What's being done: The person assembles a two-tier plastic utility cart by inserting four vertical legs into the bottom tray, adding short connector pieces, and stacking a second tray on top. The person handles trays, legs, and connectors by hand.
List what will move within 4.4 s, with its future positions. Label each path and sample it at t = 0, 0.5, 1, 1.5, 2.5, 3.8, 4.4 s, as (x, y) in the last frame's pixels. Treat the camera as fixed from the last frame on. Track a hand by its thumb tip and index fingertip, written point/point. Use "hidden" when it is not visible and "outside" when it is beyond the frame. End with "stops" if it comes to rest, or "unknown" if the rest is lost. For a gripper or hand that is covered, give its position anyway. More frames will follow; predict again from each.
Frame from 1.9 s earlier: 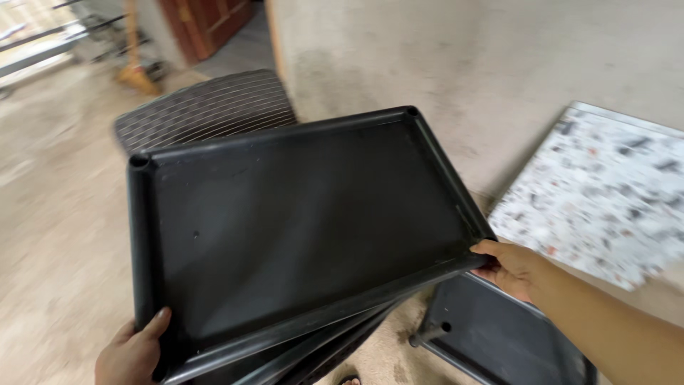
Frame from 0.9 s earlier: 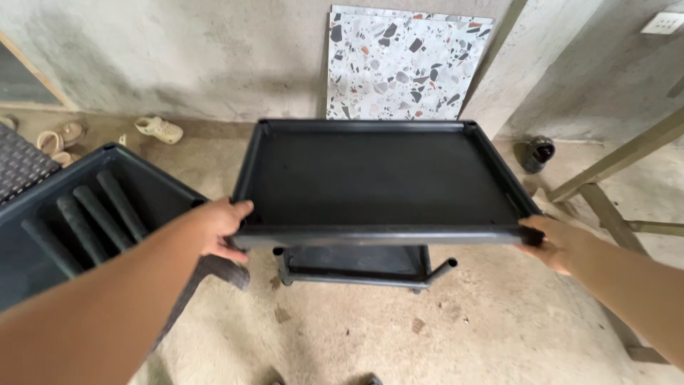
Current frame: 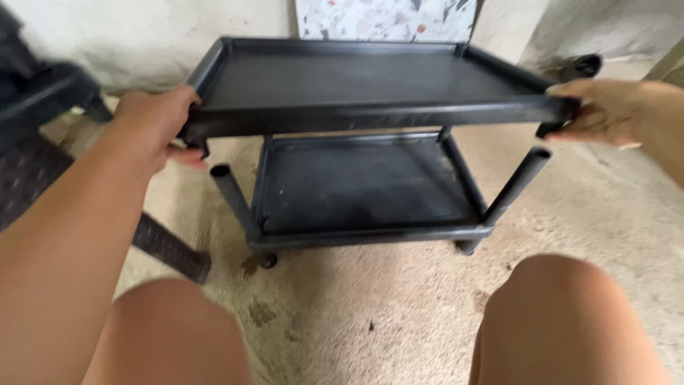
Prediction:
left hand: (190, 102)/(186, 128) (198, 103)/(199, 126) (203, 111)/(210, 136) (207, 121)/(212, 141) (204, 113)/(208, 138) (207, 126)/(215, 154) (197, 123)/(214, 152)
right hand: (549, 102)/(555, 120) (548, 110)/(546, 122) (541, 102)/(544, 118) (537, 106)/(539, 122) (544, 108)/(542, 121) (536, 118)/(540, 132) (543, 111)/(539, 123)

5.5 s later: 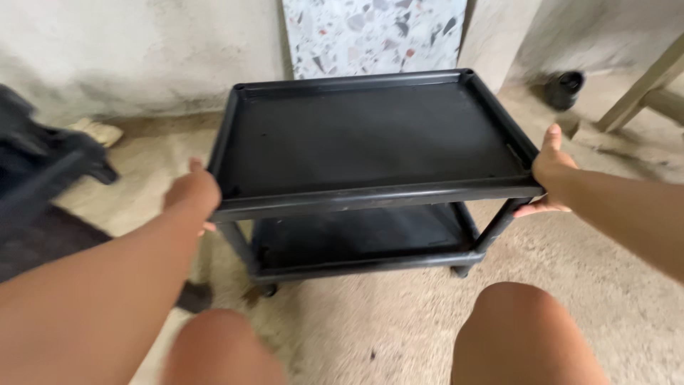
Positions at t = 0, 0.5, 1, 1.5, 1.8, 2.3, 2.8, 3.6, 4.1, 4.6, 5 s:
black plastic tray: (366, 137) (348, 105) (348, 105) (405, 74) (325, 47) (374, 91) (374, 84) (350, 115) (346, 113) (339, 147) (356, 163)
left hand: (198, 167)/(197, 193) (171, 118)/(172, 156) (253, 81)/(252, 97) outside/(423, 12) (421, 19)/(413, 26) (495, 53)/(451, 65) (500, 55)/(469, 75) (490, 58)/(461, 84) (477, 63)/(448, 83) (270, 74)/(257, 74) (255, 109)/(231, 99)
right hand: (547, 133)/(531, 170) (672, 296)/(665, 327) outside/(653, 40) (547, 6)/(534, 27) (456, 64)/(450, 76) (481, 83)/(473, 96) (474, 113)/(471, 123) (463, 105)/(473, 101) (443, 102)/(453, 101) (445, 113)/(461, 117) (442, 121)/(469, 101)

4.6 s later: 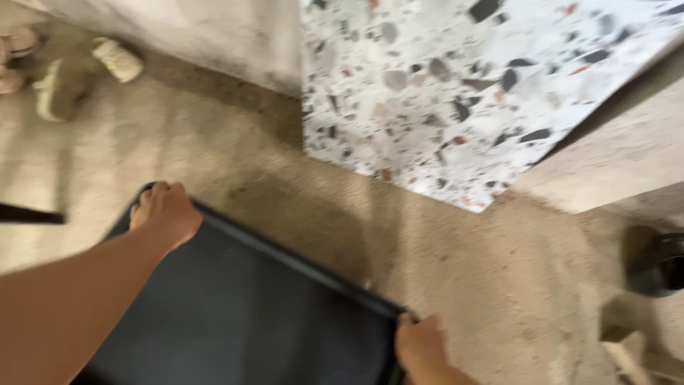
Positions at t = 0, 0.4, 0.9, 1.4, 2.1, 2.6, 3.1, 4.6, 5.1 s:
black plastic tray: (230, 326) (261, 317) (259, 323) (188, 354) stops
left hand: (188, 212)/(187, 190) (193, 205)/(183, 170) (179, 206)/(179, 171) (156, 300)/(168, 244) unknown
right hand: (404, 317)/(430, 320) (398, 318)/(456, 309) (393, 314)/(453, 305) (303, 363)/(375, 333) outside unknown

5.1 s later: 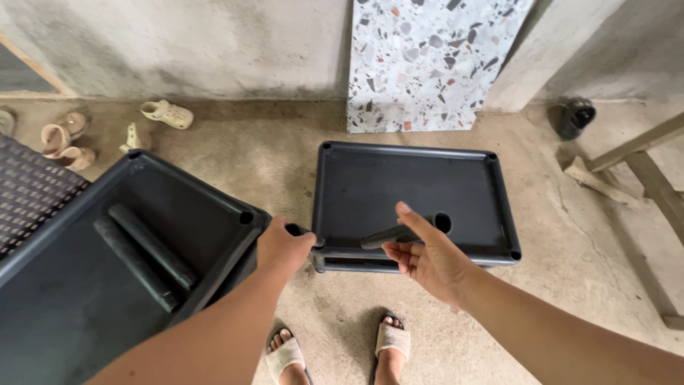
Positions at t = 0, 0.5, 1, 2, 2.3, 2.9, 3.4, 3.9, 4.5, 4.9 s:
black plastic tube leg: (301, 234) (316, 223) (321, 233) (322, 233) (325, 231) (303, 233) (323, 225) (319, 227) (313, 230) (313, 230)
black plastic tube leg: (406, 232) (405, 243) (401, 254) (417, 271) (418, 272) (453, 267) (492, 274) (557, 262) (568, 259) (559, 239)
left hand: (309, 237)/(291, 229) (325, 228)/(308, 222) (309, 235)/(320, 225) (320, 234)/(317, 222) (320, 233)/(318, 223) (307, 229)/(308, 219) (320, 225)/(325, 216) (352, 217)/(344, 194) (401, 244)/(389, 232) (407, 255)/(395, 247)
right hand: (403, 210)/(396, 226) (424, 205)/(399, 231) (396, 259)/(405, 244) (421, 272)/(415, 274) (423, 273)/(418, 276) (457, 270)/(453, 259) (496, 279)/(493, 277) (556, 275)/(554, 272) (573, 274)/(563, 262) (563, 242)/(561, 234)

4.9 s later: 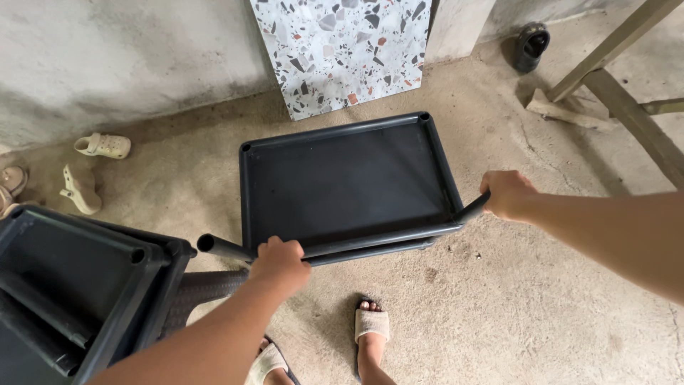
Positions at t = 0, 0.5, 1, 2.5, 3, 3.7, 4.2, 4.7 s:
black plastic tube leg: (477, 206) (468, 211) (457, 206) stops
black plastic tube leg: (32, 337) (32, 337) (32, 337) (87, 345) (13, 303) (88, 104) (166, 119) (208, 135)
black plastic tube leg: (45, 310) (45, 310) (45, 310) (91, 320) (14, 274) (62, 88) (219, 118) (287, 137)
left hand: (305, 267)/(297, 258) (316, 270)/(309, 262) (169, 255)/(177, 266) (41, 285)/outside outside (73, 111)/(49, 63) (148, 110)/(130, 97) (196, 127)/(196, 120)
right hand: (483, 208)/(482, 199) (480, 209)/(482, 205) (407, 195)/(414, 191) outside outside (60, 78)/(57, 102) (219, 115)/(216, 126) (298, 135)/(299, 150)

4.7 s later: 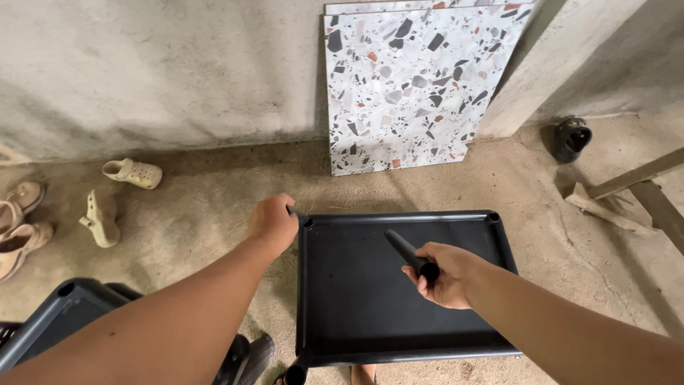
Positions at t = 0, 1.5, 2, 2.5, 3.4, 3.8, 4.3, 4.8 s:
black plastic tray: (59, 332) (59, 332) (59, 332) (59, 332) (59, 332) (59, 332) outside outside
black plastic tube leg: (296, 214) (316, 207) (316, 207) (317, 203) (290, 203) stops
black plastic tube leg: (411, 255) (513, 203) (508, 200) (501, 196) (506, 203) (506, 203) hidden hidden
left hand: (293, 212)/(291, 201) (305, 210)/(296, 173) (311, 211)/(297, 178) (309, 210)/(298, 179) (316, 193)/(272, 145) (84, 371)/outside outside outside
right hand: (420, 250)/(414, 264) (520, 211)/(527, 202) (530, 205)/(519, 192) (525, 199)/(516, 188) (489, 178)/(518, 144) (351, 251)/(355, 195) (207, 339)/(234, 308) (191, 326)/(220, 317)

